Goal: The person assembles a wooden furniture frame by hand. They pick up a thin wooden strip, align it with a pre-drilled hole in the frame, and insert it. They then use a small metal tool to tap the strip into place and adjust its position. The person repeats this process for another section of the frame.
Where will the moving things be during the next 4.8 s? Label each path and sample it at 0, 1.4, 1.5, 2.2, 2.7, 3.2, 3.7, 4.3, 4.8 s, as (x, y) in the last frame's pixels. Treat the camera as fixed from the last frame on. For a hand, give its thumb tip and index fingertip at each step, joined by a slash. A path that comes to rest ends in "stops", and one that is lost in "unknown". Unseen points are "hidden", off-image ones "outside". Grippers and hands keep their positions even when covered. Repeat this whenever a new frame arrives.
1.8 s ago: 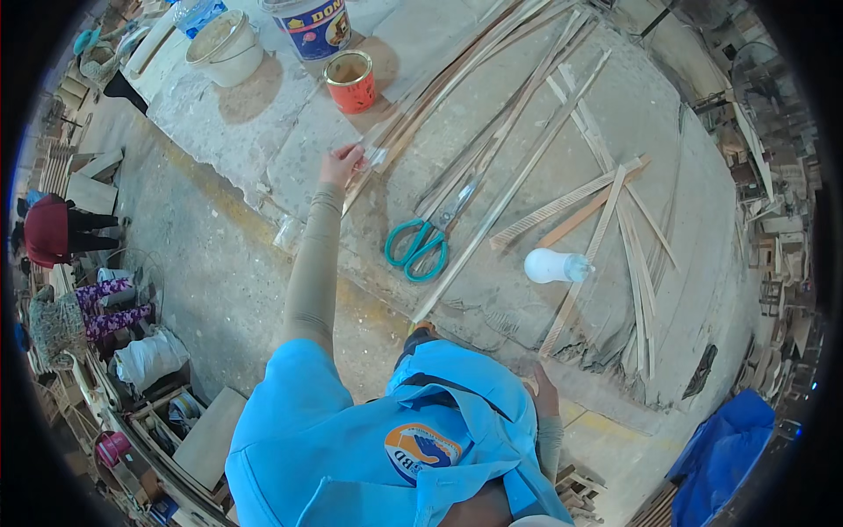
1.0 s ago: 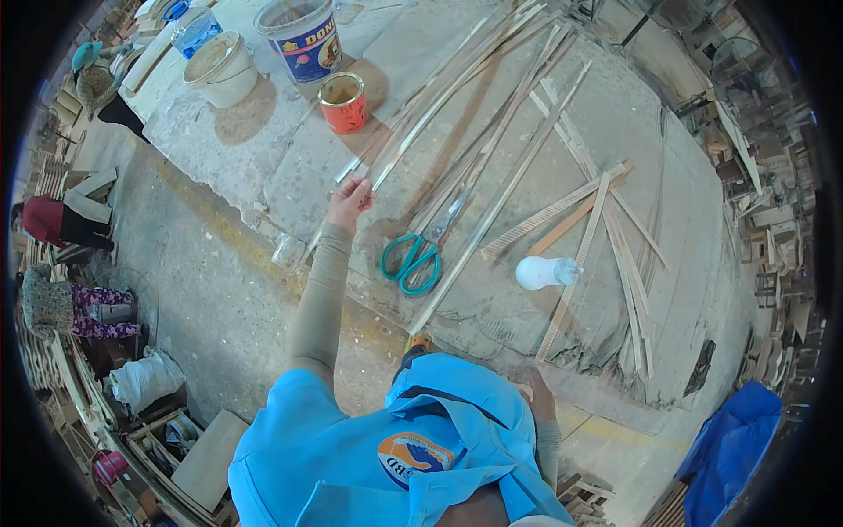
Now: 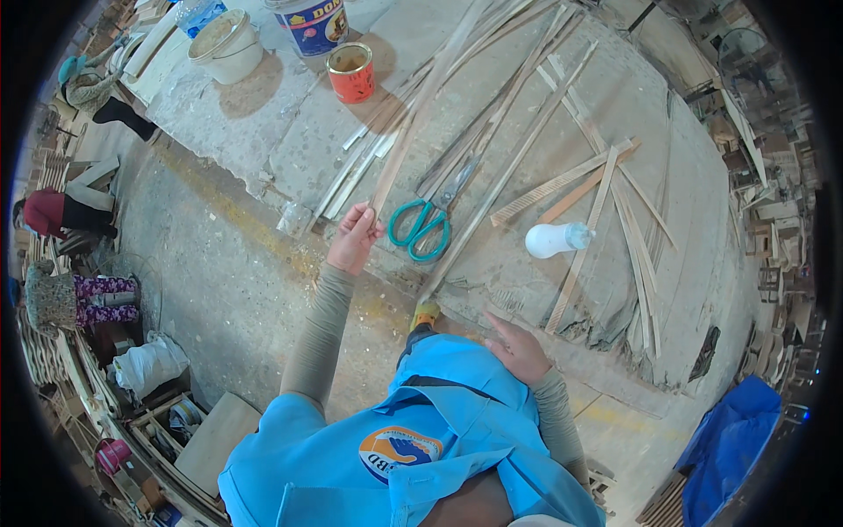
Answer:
long thin wooden veneer strip: (424, 97) (621, 187) (624, 188) (648, 278) (639, 432) (596, 523) outside outside outside
left hand: (369, 212)/(373, 208) (474, 170)/(478, 170) (481, 174)/(485, 174) (554, 218)/(563, 218) (606, 454)/(606, 452) outside outside outside outside
right hand: (490, 345)/(488, 311) (525, 313)/(524, 288) (525, 314)/(524, 289) (568, 353)/(564, 334) (576, 475)/(589, 450) outside/(530, 524) outside outside outside

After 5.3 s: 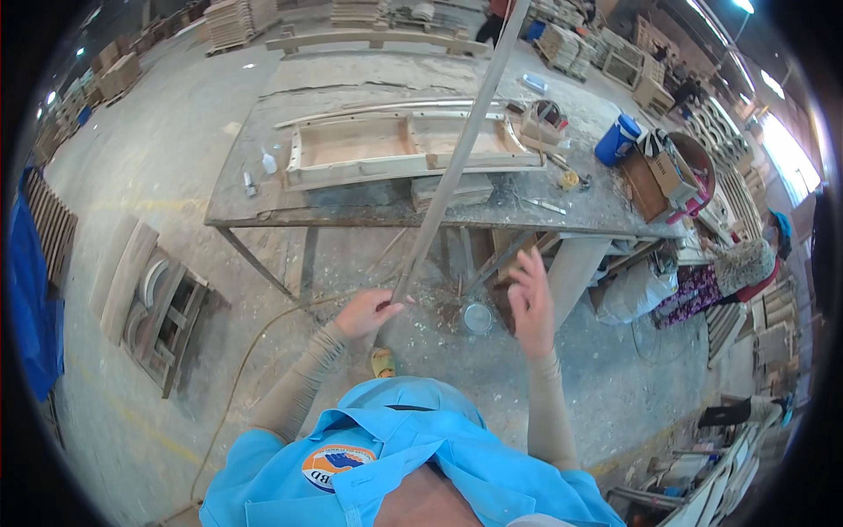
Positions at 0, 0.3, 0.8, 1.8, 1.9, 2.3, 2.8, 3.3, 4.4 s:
long thin wooden veneer strip: (466, 142) (485, 145) (521, 136) (516, 133) (512, 132) (478, 127) (526, 167) (448, 166) (408, 210)
left hand: (401, 310)/(410, 301) (391, 283)/(403, 282) (395, 260)/(391, 267) (436, 199)/(443, 181) (447, 178)/(452, 158) (468, 143)/(466, 136) (393, 184)/(402, 195) (363, 204)/(361, 193) (381, 240)/(385, 254)
right hand: (515, 288)/(535, 251) (525, 173)/(526, 157) (509, 142)/(502, 131) (469, 187)/(464, 174) (465, 193)/(459, 180) (450, 215)/(441, 201) (491, 207)/(487, 193) (491, 231)/(480, 226) (448, 163)/(435, 157)

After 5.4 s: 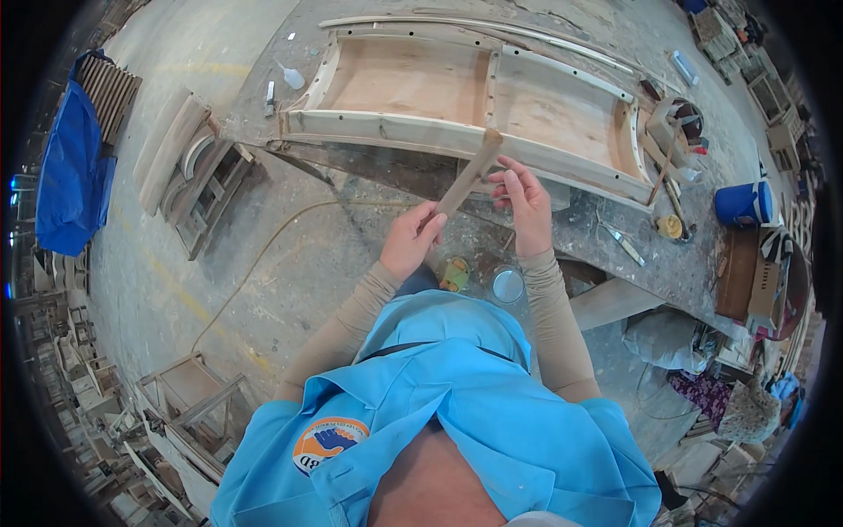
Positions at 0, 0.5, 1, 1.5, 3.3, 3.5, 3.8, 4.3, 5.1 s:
long thin wooden veneer strip: (454, 195) (464, 179) (477, 164) (483, 159) (494, 162) (489, 161) (488, 154) (484, 161) (478, 158)
left hand: (443, 219)/(447, 220) (462, 192)/(464, 177) (479, 183)/(478, 148) (488, 186)/(486, 149) (493, 192)/(492, 155) (491, 192)/(489, 155) (496, 181)/(493, 142) (485, 195)/(482, 156) (487, 185)/(489, 149)
right hand: (506, 173)/(497, 159) (485, 167)/(481, 167) (547, 135)/(539, 128) (533, 148)/(522, 138) (527, 159)/(509, 138) unknown

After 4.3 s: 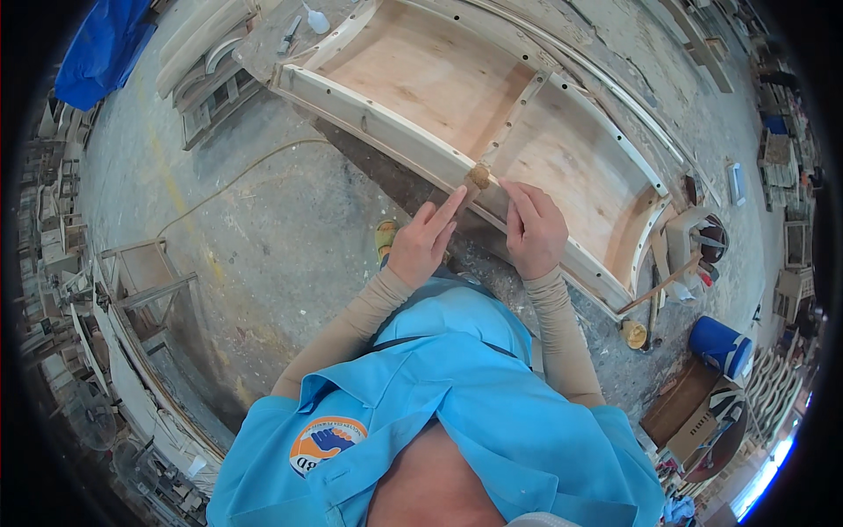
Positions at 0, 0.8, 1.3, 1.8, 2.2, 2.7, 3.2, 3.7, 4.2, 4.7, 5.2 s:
long thin wooden veneer strip: (465, 192) (461, 186) (462, 188) (463, 186) (463, 186) (462, 186) (466, 191) (467, 190) (462, 184) (448, 222) (444, 232)
left hand: (451, 227)/(463, 188) (458, 217)/(475, 183) (457, 219)/(474, 187) (458, 217)/(475, 185) (454, 219)/(474, 185) (458, 219)/(474, 183) (456, 218)/(468, 181) (462, 218)/(468, 176) (452, 208)/(455, 152) (440, 240)/(445, 163) (391, 253)/(398, 252)

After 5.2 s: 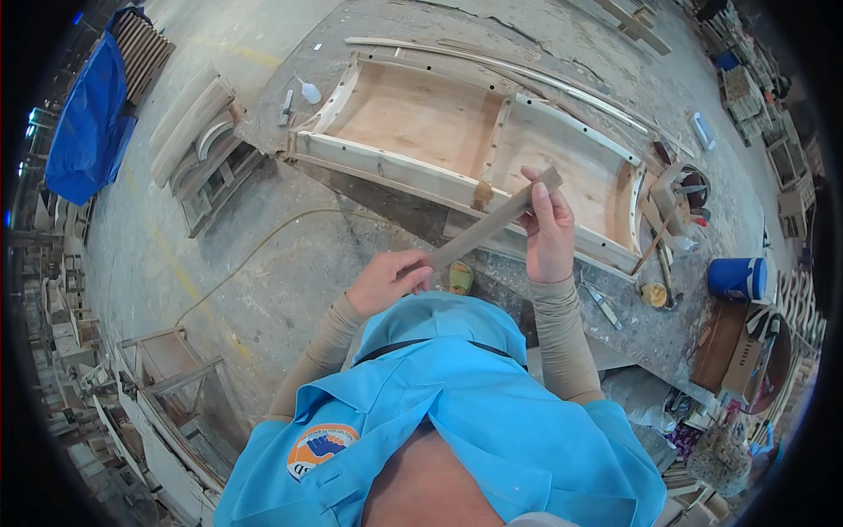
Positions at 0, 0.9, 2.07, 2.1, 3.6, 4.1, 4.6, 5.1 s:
long thin wooden veneer strip: (468, 240) (455, 222) (377, 214) (377, 214) (395, 227) (404, 251) (426, 235) (426, 216)
left hand: (427, 272)/(431, 272) (442, 249)/(453, 220) (381, 221)/(412, 208) (383, 220)/(413, 206) (380, 197)/(380, 212) (394, 220)/(397, 233) (360, 250)/(362, 244) (415, 236)/(418, 233)
right hand: (536, 186)/(521, 169) (473, 209)/(453, 195) (384, 234)/(375, 234) (385, 234)/(376, 235) (403, 238)/(401, 250) (412, 256)/(408, 267) (428, 237)/(415, 239) (439, 205)/(425, 188)

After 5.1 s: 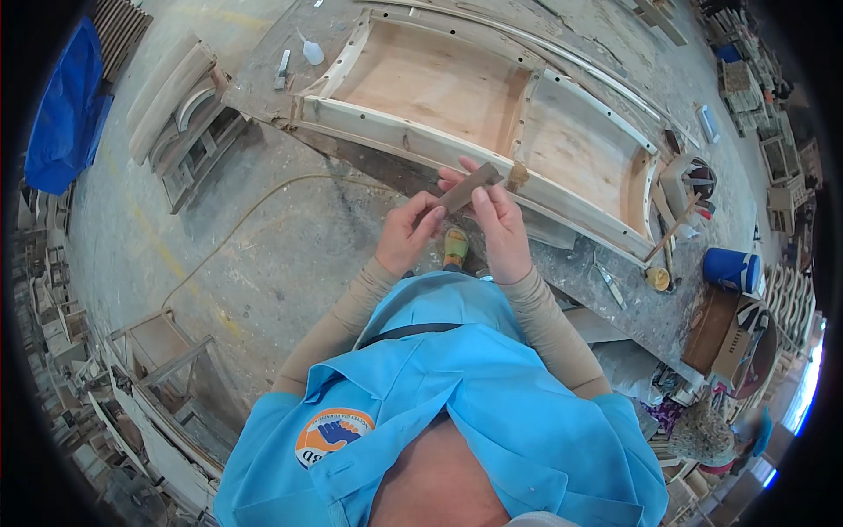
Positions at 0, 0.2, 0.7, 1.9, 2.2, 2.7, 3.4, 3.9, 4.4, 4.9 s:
long thin wooden veneer strip: (457, 196) (452, 202) (486, 196) (499, 194) (498, 195) (499, 194) (510, 197) (507, 195) (499, 192) (498, 192)
left hand: (441, 216)/(443, 212) (437, 218)/(440, 197) (468, 232)/(483, 202) (488, 233)/(497, 201) (488, 232)/(498, 200) (490, 235)/(501, 199) (496, 242)/(509, 202) (498, 238)/(503, 199) (490, 236)/(495, 197) (489, 235)/(494, 196)
right hand: (479, 188)/(461, 167) (531, 197)/(524, 178) (544, 172)/(536, 159) (533, 184)/(523, 165) stops

